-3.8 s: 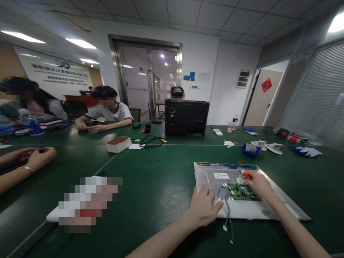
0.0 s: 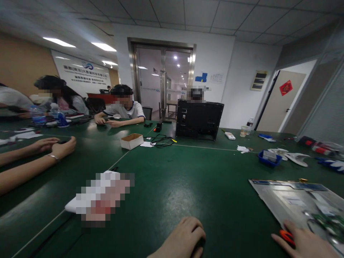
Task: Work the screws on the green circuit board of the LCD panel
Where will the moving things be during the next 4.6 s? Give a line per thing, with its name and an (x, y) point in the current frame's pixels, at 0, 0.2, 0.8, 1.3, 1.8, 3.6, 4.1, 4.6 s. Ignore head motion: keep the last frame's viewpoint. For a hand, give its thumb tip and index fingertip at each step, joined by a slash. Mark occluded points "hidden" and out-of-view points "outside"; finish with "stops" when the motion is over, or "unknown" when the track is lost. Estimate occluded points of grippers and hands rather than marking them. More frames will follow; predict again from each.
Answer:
silver LCD panel: (309, 214) (289, 217) (212, 219) (189, 217) (187, 214) stops
orange-handled screwdriver: (287, 237) (248, 240) (146, 257) (148, 251) (217, 193) hidden (216, 216) (215, 216)
left hand: (196, 252)/(205, 244) (198, 243)/(206, 234) (190, 191)/(193, 190) (173, 186)/(174, 189) (167, 187)/(171, 188) (169, 200)/(169, 205) (171, 197)/(171, 200) (169, 196)/(170, 199)
right hand: (267, 234)/(271, 231) (237, 243)/(240, 222) outside/(152, 234) outside/(151, 240) (213, 202)/(213, 200) unknown

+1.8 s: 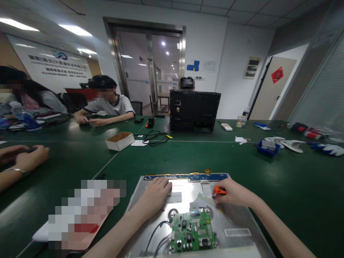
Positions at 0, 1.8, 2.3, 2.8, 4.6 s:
orange-handled screwdriver: (219, 191) hidden (221, 217) (220, 217) (173, 196)
left hand: (165, 190)/(169, 191) (168, 207)/(169, 211) (170, 202)/(171, 205) (168, 201)/(170, 204) unknown

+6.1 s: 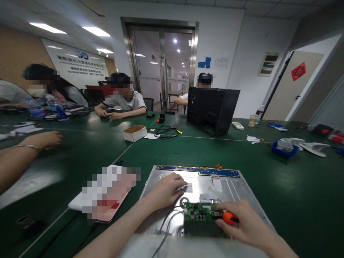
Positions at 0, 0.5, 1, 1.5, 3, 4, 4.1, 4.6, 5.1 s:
green circuit board: (203, 212) (202, 194) (203, 209) (202, 218) (207, 213) stops
orange-handled screwdriver: (230, 218) (224, 185) (234, 212) (225, 236) (235, 203) (218, 170) (219, 174) stops
left hand: (182, 191)/(187, 189) (182, 190)/(187, 189) (181, 190)/(186, 188) (182, 191)/(186, 189) (184, 190)/(187, 186) (182, 188)/(184, 188) (182, 188)/(183, 189) (189, 197)/(189, 198) (188, 197)/(190, 200)
right hand: (218, 223)/(215, 219) (209, 183)/(225, 194) (218, 215)/(215, 212) (220, 237)/(213, 232) (230, 201)/(225, 193) (218, 156)/(209, 171) (219, 159)/(210, 173) stops

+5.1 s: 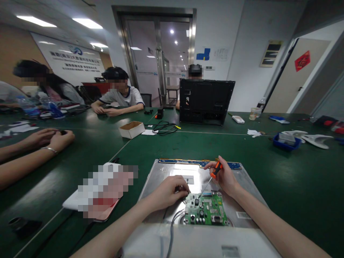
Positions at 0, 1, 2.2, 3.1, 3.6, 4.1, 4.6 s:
orange-handled screwdriver: (216, 171) (216, 170) (215, 170) (193, 166) (194, 166) (190, 171) (192, 170)
right hand: (217, 155)/(207, 169) (216, 156)/(208, 170) (217, 154)/(210, 166) (188, 173)/(184, 161) (191, 176)/(189, 166) (187, 181)/(184, 170) (189, 179)/(187, 170)

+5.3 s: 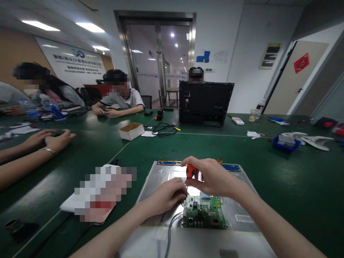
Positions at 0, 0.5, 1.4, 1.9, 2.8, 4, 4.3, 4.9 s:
right hand: (188, 182)/(181, 171) (186, 180)/(180, 167) (189, 180)/(182, 171) (195, 183)/(185, 174) (195, 180)/(184, 173) (191, 183)/(185, 176) (188, 185)/(187, 178) (188, 179)/(190, 176)

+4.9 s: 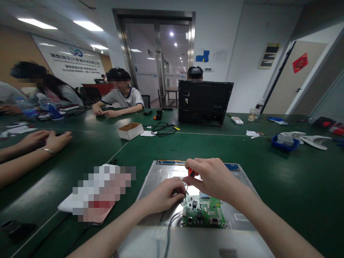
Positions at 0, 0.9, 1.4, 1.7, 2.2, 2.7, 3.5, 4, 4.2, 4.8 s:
right hand: (187, 178)/(189, 176) (189, 180)/(187, 173) (189, 180)/(185, 175) (186, 183)/(188, 178) (191, 181)/(186, 175) (189, 183)/(187, 175) (192, 181)/(187, 173) (189, 182)/(189, 175) (192, 183)/(186, 175) (188, 180)/(189, 176)

